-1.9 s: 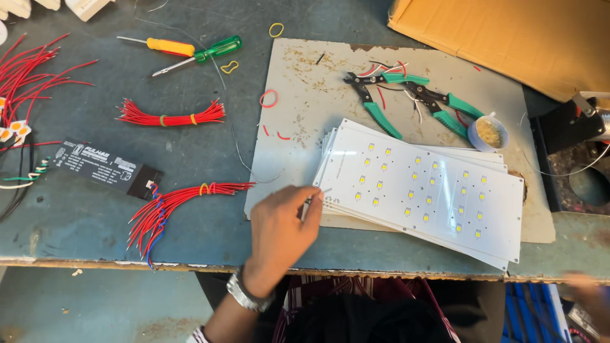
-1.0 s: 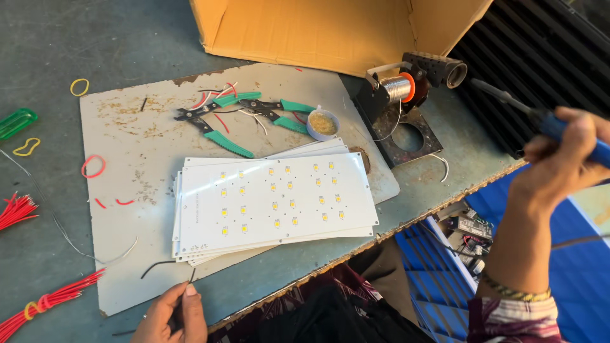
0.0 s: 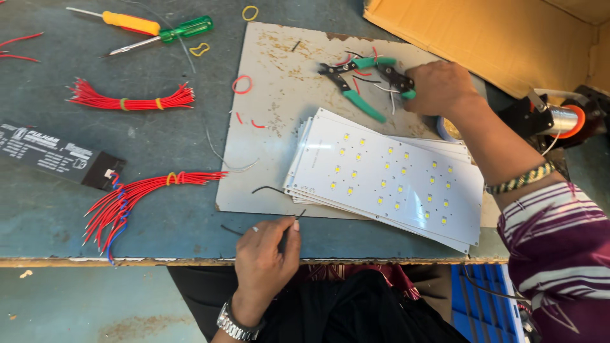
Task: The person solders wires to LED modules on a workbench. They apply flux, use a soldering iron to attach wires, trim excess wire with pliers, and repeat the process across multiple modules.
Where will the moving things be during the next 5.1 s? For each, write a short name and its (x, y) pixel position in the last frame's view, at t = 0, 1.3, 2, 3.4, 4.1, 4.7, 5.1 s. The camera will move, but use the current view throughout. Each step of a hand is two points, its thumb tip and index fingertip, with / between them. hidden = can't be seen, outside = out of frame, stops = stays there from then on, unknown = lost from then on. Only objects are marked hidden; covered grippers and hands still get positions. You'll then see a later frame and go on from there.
green wire stripper with ribbed handles: (404, 84) (342, 250) (349, 262) (346, 271) (343, 273) (471, 193) (350, 71)
short black wire: (272, 229) (271, 255) (306, 257) (301, 265) (294, 263) (263, 270) (290, 258)
left hand: (294, 225)/(291, 222) (287, 245)/(284, 239) (332, 243)/(328, 239) (326, 254)/(324, 249) (322, 251)/(326, 251) (281, 261)/(283, 261) (300, 254)/(300, 260)
right hand: (404, 105)/(407, 77) (352, 294)/(318, 229) (357, 292)/(340, 231) (353, 288)/(345, 265) (348, 303)/(323, 251) (453, 208)/(452, 160) (352, 88)/(352, 58)

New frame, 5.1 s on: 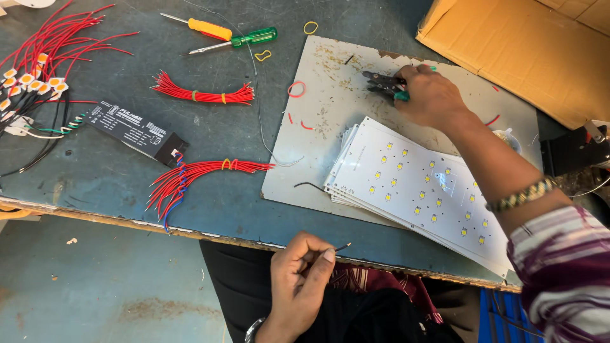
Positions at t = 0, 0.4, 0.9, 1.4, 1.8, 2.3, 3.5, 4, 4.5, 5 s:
small blue flux cup: (508, 142) (502, 146) (496, 149) (451, 229) (440, 240) (434, 239) (507, 142) stops
short black wire: (319, 255) (328, 253) (364, 261) (378, 249) (368, 250) (368, 249) (295, 201) (297, 195) stops
left hand: (330, 252)/(329, 259) (341, 252)/(339, 247) (382, 260)/(378, 256) (402, 254)/(402, 250) (396, 252)/(394, 248) (395, 249)/(391, 245) (326, 201)/(320, 198) (329, 202)/(328, 191) (332, 202)/(334, 188) (337, 205)/(328, 203)
right hand: (395, 105)/(399, 77) (453, 135)/(469, 86) (477, 171)/(515, 119) (435, 255)/(488, 214) (421, 262)/(482, 230) (417, 262)/(477, 226) unknown

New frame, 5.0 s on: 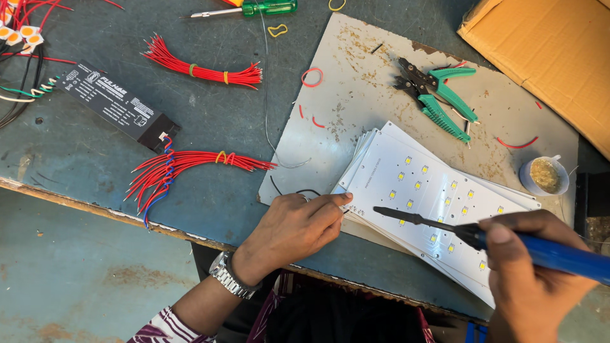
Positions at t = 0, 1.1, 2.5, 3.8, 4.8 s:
blue soldering iron: (491, 240) (467, 219) (464, 220) outside hidden
short black wire: (298, 203) (299, 203) (301, 204) hidden (329, 245)
left hand: (339, 218)/(329, 216) (340, 217)/(329, 216) (341, 218)/(335, 213) (313, 217)/(310, 215) (312, 269)/(305, 263)
right hand: (501, 229)/(498, 231) (442, 204)/(444, 204) (435, 204)/(438, 206) outside (527, 265)/(551, 249)

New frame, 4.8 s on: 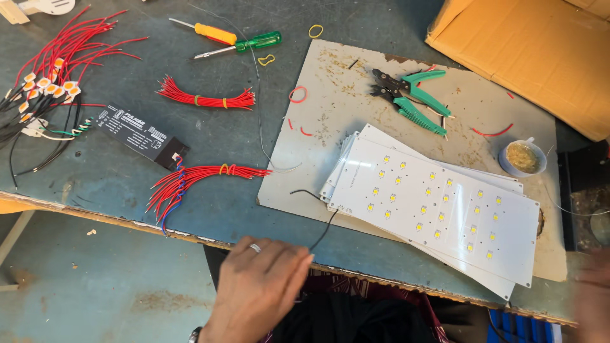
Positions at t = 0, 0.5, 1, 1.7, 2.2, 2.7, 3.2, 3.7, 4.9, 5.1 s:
green wire stripper with ribbed handles: (407, 95) (407, 95) (407, 95) (407, 95) (407, 95) (407, 95) (407, 95) (409, 91) (459, 74) (459, 74)
green-handled cutting pliers: (403, 93) (403, 93) (403, 93) (403, 93) (403, 93) (403, 93) (403, 93) (403, 93) (404, 70) (384, 73)
short black wire: (322, 235) (383, 228) (377, 211) (380, 211) (383, 211) (386, 209) (388, 200) (376, 197) (333, 195) (327, 195)
left hand: (309, 258)/(301, 253) (339, 243)/(332, 219) (347, 225)/(344, 214) (350, 224)/(346, 217) (342, 226)/(341, 212) (352, 223)/(348, 215) (356, 219)/(351, 217) (354, 218)/(351, 216) (338, 221)/(333, 216) (325, 205)/(320, 200)
right hand: (521, 246)/(541, 228) (367, 233)/(367, 224) (367, 217)/(367, 209) (367, 219)/(363, 211) (365, 219)/(366, 211) (366, 218)/(367, 211) (369, 213)/(368, 206) (408, 110)/(412, 80) (396, 96)/(392, 63) (363, 104)/(367, 70)

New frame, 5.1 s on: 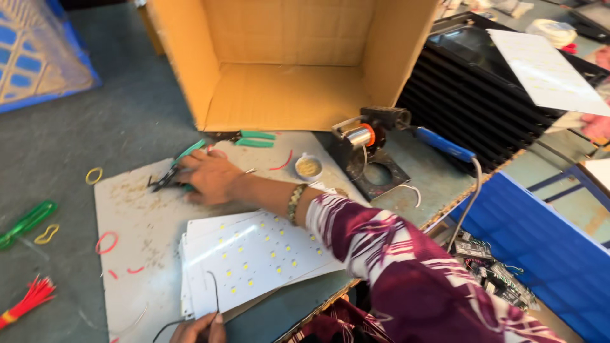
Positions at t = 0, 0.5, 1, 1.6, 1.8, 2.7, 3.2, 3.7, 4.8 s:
green-handled cutting pliers: (181, 171) (177, 170) (224, 143) (256, 294) (245, 297) (232, 304) (231, 305) (238, 303) (168, 194)
short black wire: (215, 293) (210, 292) (205, 291) (222, 267) (222, 264) (222, 266) (219, 263) (215, 259) (188, 263)
right hand: (190, 199)/(174, 172) (167, 191)/(154, 166) (218, 164)/(207, 135) (280, 291)/(268, 283) (268, 292)/(259, 287) (259, 300)/(259, 290) (263, 300)/(260, 295) (272, 300)/(262, 297) (211, 190)/(189, 169)

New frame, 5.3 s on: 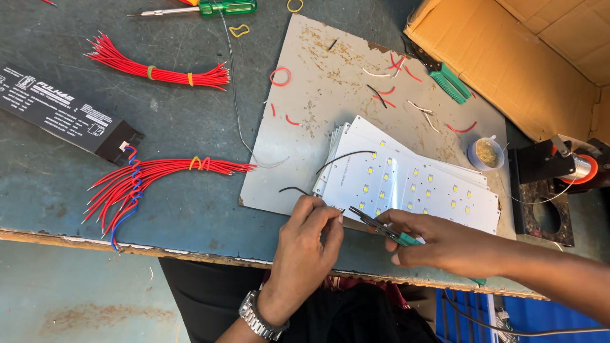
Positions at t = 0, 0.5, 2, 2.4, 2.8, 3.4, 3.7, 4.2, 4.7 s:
green-handled cutting pliers: (402, 238) (391, 235) (390, 236) (391, 236) (390, 236) (513, 104) (401, 120) (294, 84) (294, 84)
white LED board: (410, 192) (410, 192) (410, 192) (410, 192) (410, 192) (404, 196) (413, 197) (413, 202) (397, 203)
left hand: (338, 221)/(336, 213) (338, 220)/(335, 214) (340, 221)/(337, 214) (340, 221)/(338, 215) (343, 221)/(338, 214) (336, 224)/(334, 221) (342, 226)/(338, 221) (334, 223)/(330, 219) (307, 203)/(301, 199)
right hand: (401, 259)/(372, 234) (385, 256)/(370, 229) (387, 257)/(380, 236) (390, 256)/(380, 232) (390, 255)/(383, 230) (453, 168)/(448, 158) (405, 149)/(387, 110) (323, 112)/(323, 57) (496, 182)/(523, 145)

